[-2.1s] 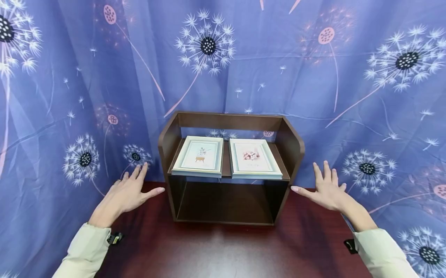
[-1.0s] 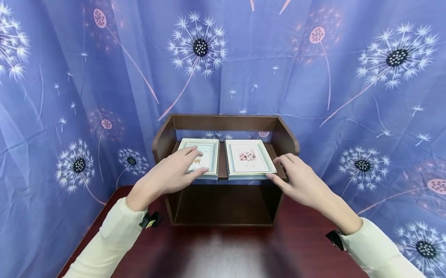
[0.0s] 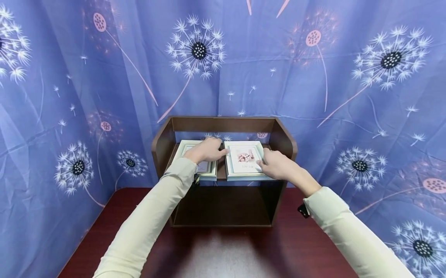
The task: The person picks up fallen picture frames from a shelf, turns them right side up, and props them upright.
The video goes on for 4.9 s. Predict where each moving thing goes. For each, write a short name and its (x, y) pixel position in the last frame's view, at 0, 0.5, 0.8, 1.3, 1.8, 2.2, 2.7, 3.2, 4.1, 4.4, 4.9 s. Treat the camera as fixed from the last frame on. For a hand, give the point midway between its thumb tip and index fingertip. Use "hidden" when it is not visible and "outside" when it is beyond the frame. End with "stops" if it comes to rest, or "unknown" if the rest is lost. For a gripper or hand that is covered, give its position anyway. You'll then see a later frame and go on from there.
picture frame with pink flower print: (247, 159) (248, 159) (247, 159) (245, 151) (242, 140) (244, 138) (246, 142) (247, 143) (238, 139) (232, 137) (228, 137)
left hand: (226, 152) (229, 153) (228, 152) (223, 142) (225, 124) (226, 122) (226, 130) (226, 133) (227, 118) stops
right hand: (263, 158) (268, 164) (270, 166) (269, 156) (269, 139) (270, 138) (269, 145) (269, 150) (250, 164) (236, 165) (230, 166)

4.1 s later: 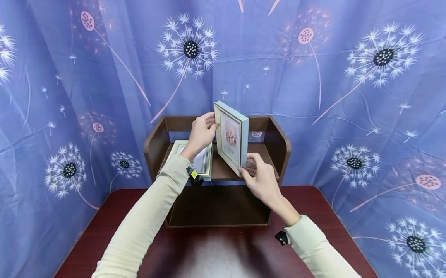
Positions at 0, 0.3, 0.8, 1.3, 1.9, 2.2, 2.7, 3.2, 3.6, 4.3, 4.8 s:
picture frame with pink flower print: (232, 138) (225, 137) (222, 137) (222, 138) (223, 141) (223, 141) (228, 142) (239, 144) (247, 145) stops
left hand: (221, 117) (221, 117) (218, 116) (223, 115) (228, 122) (228, 122) (238, 121) (257, 124) (266, 128) (260, 121) (237, 124)
right hand: (244, 164) (230, 165) (224, 166) (223, 166) (235, 152) (231, 151) (241, 148) (259, 156) (260, 158) (265, 159) (278, 140)

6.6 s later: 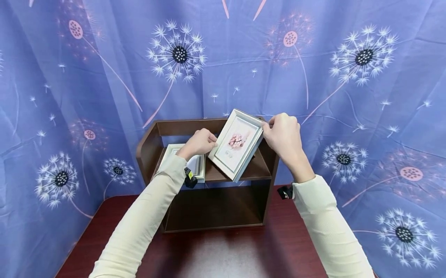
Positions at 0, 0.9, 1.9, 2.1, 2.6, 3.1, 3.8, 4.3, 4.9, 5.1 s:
left hand: (219, 143) (222, 153) (225, 152) (214, 143) (191, 134) (181, 147) (175, 151) (171, 146) (172, 144) (167, 138)
right hand: (271, 130) (273, 119) (269, 113) (268, 111) (242, 131) (213, 161) (203, 179) (201, 172) (209, 175) (210, 175)

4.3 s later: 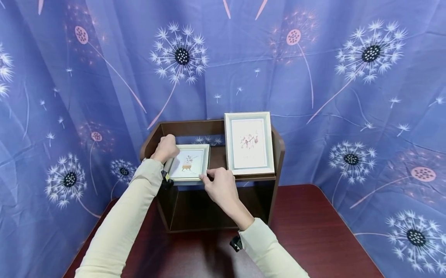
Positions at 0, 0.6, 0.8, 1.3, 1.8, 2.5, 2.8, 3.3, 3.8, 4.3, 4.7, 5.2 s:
picture frame with potted plant print: (187, 164) (194, 162) (192, 159) (190, 148) (186, 145) (182, 148) (183, 148) (183, 147) (182, 145) (170, 145) stops
left hand: (175, 147) (175, 145) (170, 139) (172, 118) (163, 119) (156, 128) (157, 126) (158, 123) (165, 118) (168, 116) (168, 116) (161, 109)
right hand: (204, 173) (212, 175) (213, 175) (208, 170) (209, 164) (207, 167) (208, 166) (206, 168) (199, 174) (178, 179) stops

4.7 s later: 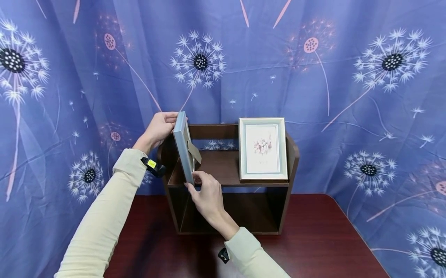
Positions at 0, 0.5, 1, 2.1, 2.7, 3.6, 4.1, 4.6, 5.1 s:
picture frame with potted plant print: (184, 147) (183, 147) (184, 146) (187, 149) (196, 150) (206, 152) (205, 149) stops
left hand: (184, 119) (180, 112) (187, 131) (192, 130) (209, 131) (226, 134) (210, 116) (212, 119) (210, 121)
right hand: (190, 179) (190, 179) (191, 175) (198, 157) (211, 157) (220, 160) (209, 173) (198, 180) (198, 178)

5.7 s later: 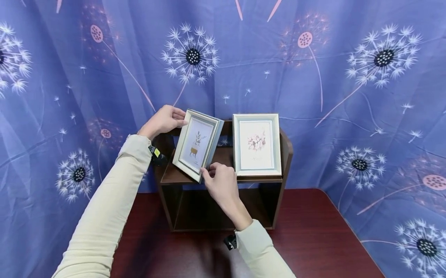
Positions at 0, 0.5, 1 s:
left hand: (190, 119) (178, 122) (172, 125)
right hand: (206, 170) (215, 163) (216, 158)

